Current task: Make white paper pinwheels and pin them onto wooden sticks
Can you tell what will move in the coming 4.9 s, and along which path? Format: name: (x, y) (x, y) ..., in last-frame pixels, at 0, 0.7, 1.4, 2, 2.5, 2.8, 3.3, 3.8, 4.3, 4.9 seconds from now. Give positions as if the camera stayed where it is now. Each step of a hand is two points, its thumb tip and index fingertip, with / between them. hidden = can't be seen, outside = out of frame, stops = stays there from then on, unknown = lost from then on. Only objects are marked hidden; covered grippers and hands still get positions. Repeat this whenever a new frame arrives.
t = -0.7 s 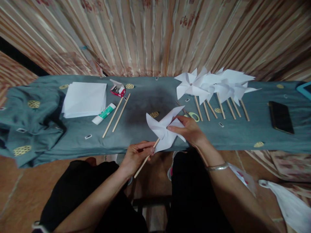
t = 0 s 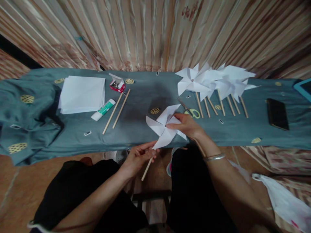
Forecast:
wooden stick: (151, 161) (157, 164) (159, 164) stops
left hand: (159, 152)/(160, 142) (164, 156)/(164, 150) (166, 156)/(165, 154) (167, 153)/(168, 156) (166, 152)/(167, 157) (166, 152)/(167, 157) (166, 151)/(167, 157) (165, 152)/(169, 156) (166, 152)/(169, 156) (168, 152)/(169, 156)

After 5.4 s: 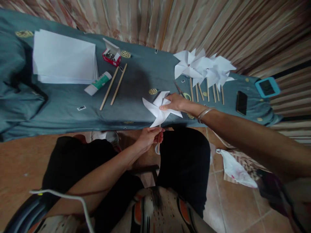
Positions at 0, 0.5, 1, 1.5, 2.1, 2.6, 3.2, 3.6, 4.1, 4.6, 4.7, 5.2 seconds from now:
white paper pinwheel: (160, 108) (160, 107) (160, 98) (159, 53) (169, 56) (176, 49) (175, 59) (180, 63) (177, 59) (177, 55) (176, 55) (181, 56)
wooden stick: (159, 138) (160, 136) (155, 130) (153, 99) (159, 92) (164, 90) (163, 93) (165, 96) (163, 92) stops
left hand: (164, 128)/(165, 131) (164, 128)/(165, 130) (161, 125)/(163, 125) (164, 93)/(160, 93) (169, 86)/(165, 91) (166, 94)/(165, 92) (164, 98)/(163, 96) (167, 101)/(165, 100) (164, 99)/(162, 98) (163, 98)/(162, 97) (163, 98)/(162, 96) (164, 97)/(165, 99)
right hand: (160, 109)/(163, 108) (158, 109)/(163, 108) (162, 93)/(164, 98) (176, 76)/(169, 81) (162, 82)/(159, 90) (167, 76)/(165, 85) (193, 71)/(190, 70) (190, 70)/(189, 66) (186, 72)/(184, 74) (184, 74)/(175, 87) (186, 75)/(178, 89) (174, 79)/(164, 92)

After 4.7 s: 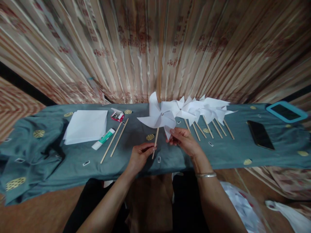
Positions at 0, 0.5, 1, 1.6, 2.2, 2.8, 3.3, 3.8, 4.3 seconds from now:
white paper pinwheel: (161, 114) (165, 115) (166, 117) (162, 115) (164, 116) (167, 119) (164, 118) (162, 115) (165, 117)
wooden stick: (156, 140) (158, 142) (158, 143) (157, 140) (159, 144) (161, 146) (159, 145) stops
left hand: (157, 148)/(157, 145) (158, 148)/(160, 148) (159, 150)/(159, 148) (157, 149)/(158, 146) (160, 150)/(160, 147) (162, 153)/(162, 151) (162, 152)/(161, 150) stops
right hand: (169, 131)/(169, 139) (158, 138)/(153, 147) (185, 124)/(188, 118) (168, 133)/(169, 131) (186, 120)/(188, 117) (180, 122)/(177, 118) (170, 129)/(170, 133) (187, 125)/(185, 126) (173, 131)/(174, 126)

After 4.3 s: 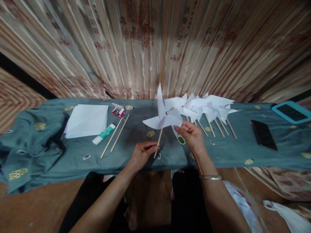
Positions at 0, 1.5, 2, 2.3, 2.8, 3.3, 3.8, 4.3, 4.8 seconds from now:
white paper pinwheel: (166, 113) (164, 111) (166, 114) (167, 114) (164, 113) (166, 115) (172, 120) (174, 122) (170, 117)
left hand: (160, 147)/(160, 145) (157, 146)/(159, 144) (158, 148)/(159, 146) (158, 148)/(159, 146) (158, 147)/(159, 145) (158, 149)/(158, 147) (159, 152)/(160, 151) (159, 153)/(161, 153) (159, 151)/(160, 149)
right hand: (174, 127)/(176, 123) (163, 136)/(162, 139) (180, 126)/(180, 123) (177, 128)/(177, 125) (166, 137)/(164, 137) (191, 123)/(188, 124) (205, 118)/(200, 116) (199, 121)/(199, 119) (190, 124)/(189, 124)

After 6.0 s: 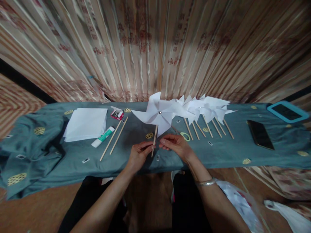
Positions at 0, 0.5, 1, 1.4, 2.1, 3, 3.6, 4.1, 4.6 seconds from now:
white paper pinwheel: (160, 113) (160, 107) (180, 102) (177, 106) (177, 110) (174, 111) stops
wooden stick: (155, 139) (159, 133) (182, 122) (182, 123) (182, 127) (182, 132) stops
green-handled scissors: (182, 135) (182, 135) (182, 135) (178, 134) (171, 137) (171, 140) stops
left hand: (156, 146)/(156, 144) (162, 141)/(162, 138) (172, 147)/(178, 142) (179, 146)/(184, 141) (172, 151)/(175, 150) (128, 142)/(132, 136) (103, 140)/(107, 133) (111, 142)/(114, 133) (132, 148)/(134, 137)
right hand: (160, 141)/(160, 142) (156, 135)/(157, 138) (180, 123)/(180, 126) (180, 124)/(181, 127) (181, 127)/(182, 129) (143, 142)/(147, 131) (143, 134)/(142, 125) (85, 118)/(91, 121) (97, 140)/(97, 125)

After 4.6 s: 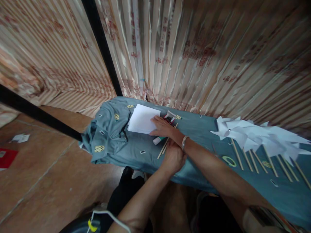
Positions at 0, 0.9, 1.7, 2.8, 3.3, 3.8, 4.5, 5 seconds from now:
left hand: (186, 153)/(188, 143) (190, 156)/(190, 147) (190, 159)/(189, 151) (186, 154)/(184, 152) (151, 133)/(152, 123) (148, 132)/(151, 126) (145, 130)/(144, 120) (144, 129)/(140, 117)
right hand: (151, 135)/(151, 121) (152, 132)/(151, 125) (152, 136)/(151, 125) (153, 124)/(155, 128) (161, 131)/(158, 131) unknown

